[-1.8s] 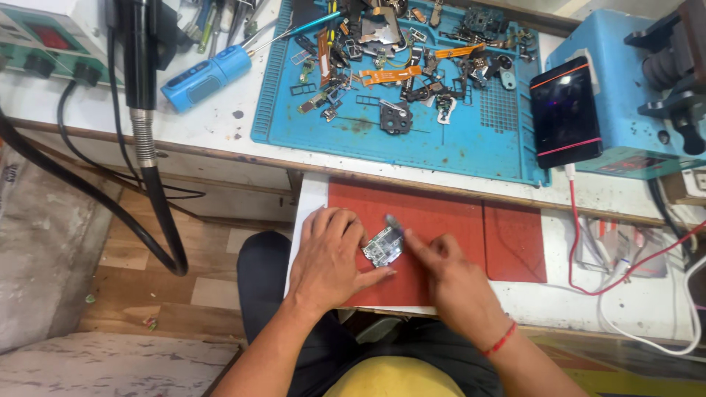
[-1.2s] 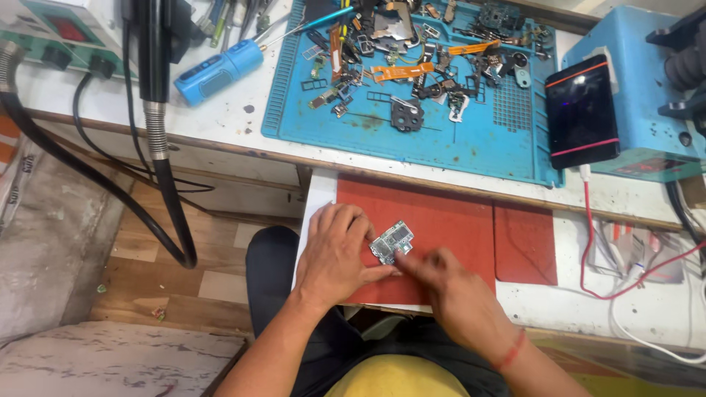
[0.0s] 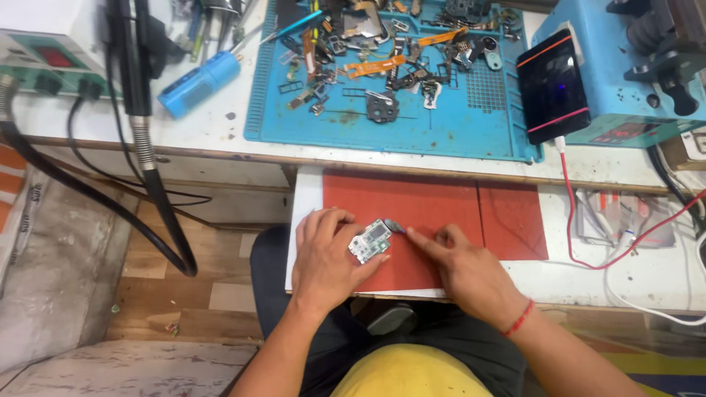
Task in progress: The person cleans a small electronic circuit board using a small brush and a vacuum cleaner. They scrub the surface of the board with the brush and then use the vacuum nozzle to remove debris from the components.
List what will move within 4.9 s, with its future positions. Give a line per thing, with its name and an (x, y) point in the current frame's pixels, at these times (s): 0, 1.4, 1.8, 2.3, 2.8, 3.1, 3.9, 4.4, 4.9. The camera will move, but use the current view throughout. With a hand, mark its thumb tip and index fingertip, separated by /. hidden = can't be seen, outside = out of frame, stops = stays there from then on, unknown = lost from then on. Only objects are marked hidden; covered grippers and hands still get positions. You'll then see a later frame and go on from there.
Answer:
small circuit board: (370, 240) (385, 236) (383, 239) (388, 231) (385, 233) (386, 235) (386, 237) stops
small teal and purple brush: (405, 232) (389, 251) (404, 226) (410, 228) (399, 236) (388, 253) (409, 219) (387, 224) (411, 228)
left hand: (384, 257)/(364, 231) (385, 263)/(363, 243) (388, 262)/(364, 242) (389, 258)/(362, 238) (386, 263)/(362, 239) (386, 261)/(360, 235) (389, 265)/(362, 250) (383, 266)/(366, 243) (385, 268)/(362, 242)
right hand: (444, 261)/(412, 226) (431, 271)/(398, 243) (435, 261)/(407, 231) (440, 257)/(410, 223) (437, 267)/(402, 229) (433, 274)/(396, 242) (444, 261)/(416, 224) (430, 261)/(399, 227) (440, 264)/(415, 229)

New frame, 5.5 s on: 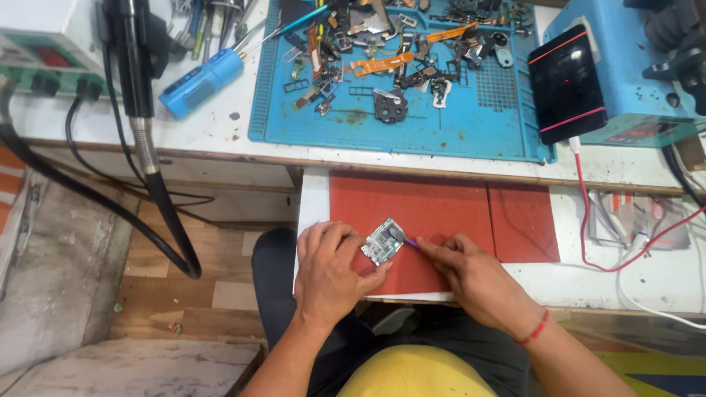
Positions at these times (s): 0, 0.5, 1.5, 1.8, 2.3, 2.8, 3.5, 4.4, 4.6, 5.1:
small circuit board: (383, 241) (381, 235) (382, 235) (382, 235) (382, 235) (381, 239) (397, 222) stops
small teal and purple brush: (411, 241) (395, 250) (538, 194) stops
black nozzle wand with hose: (132, 60) (132, 60) (135, 43) (374, 268) (309, 264) (307, 235) (329, 243) (330, 250) (326, 247) (333, 252)
left hand: (386, 262)/(363, 241) (386, 262)/(364, 240) (157, 91)/(133, 81) (351, 281)/(326, 248) (328, 241)/(339, 231) (336, 217)/(342, 210) (351, 226)/(357, 219) (354, 232)/(359, 226) (354, 231)/(357, 222) (359, 231)/(359, 220)
right hand: (438, 261)/(413, 231) (442, 273)/(402, 243) (479, 268)/(494, 234) (414, 270)/(422, 231) (381, 276)/(388, 225) (408, 252)/(384, 204) (424, 231)/(413, 204) stops

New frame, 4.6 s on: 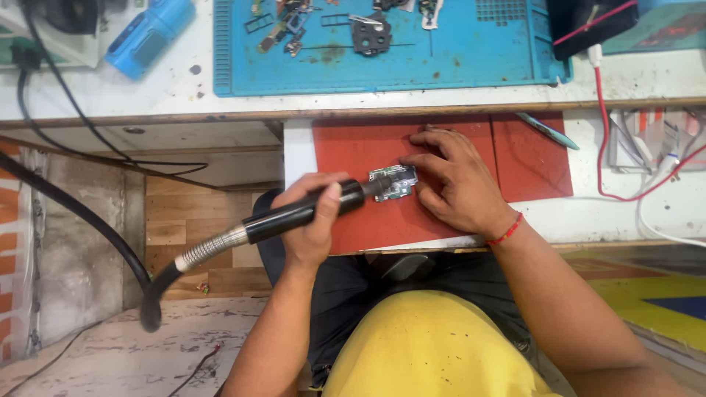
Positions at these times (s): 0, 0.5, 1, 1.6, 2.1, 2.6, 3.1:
right hand: (423, 186)/(405, 159) (420, 183)/(407, 155) (420, 182)/(407, 155) (421, 179)/(410, 154) (419, 180)/(411, 153) (409, 195)/(401, 157) (411, 198)/(399, 158)

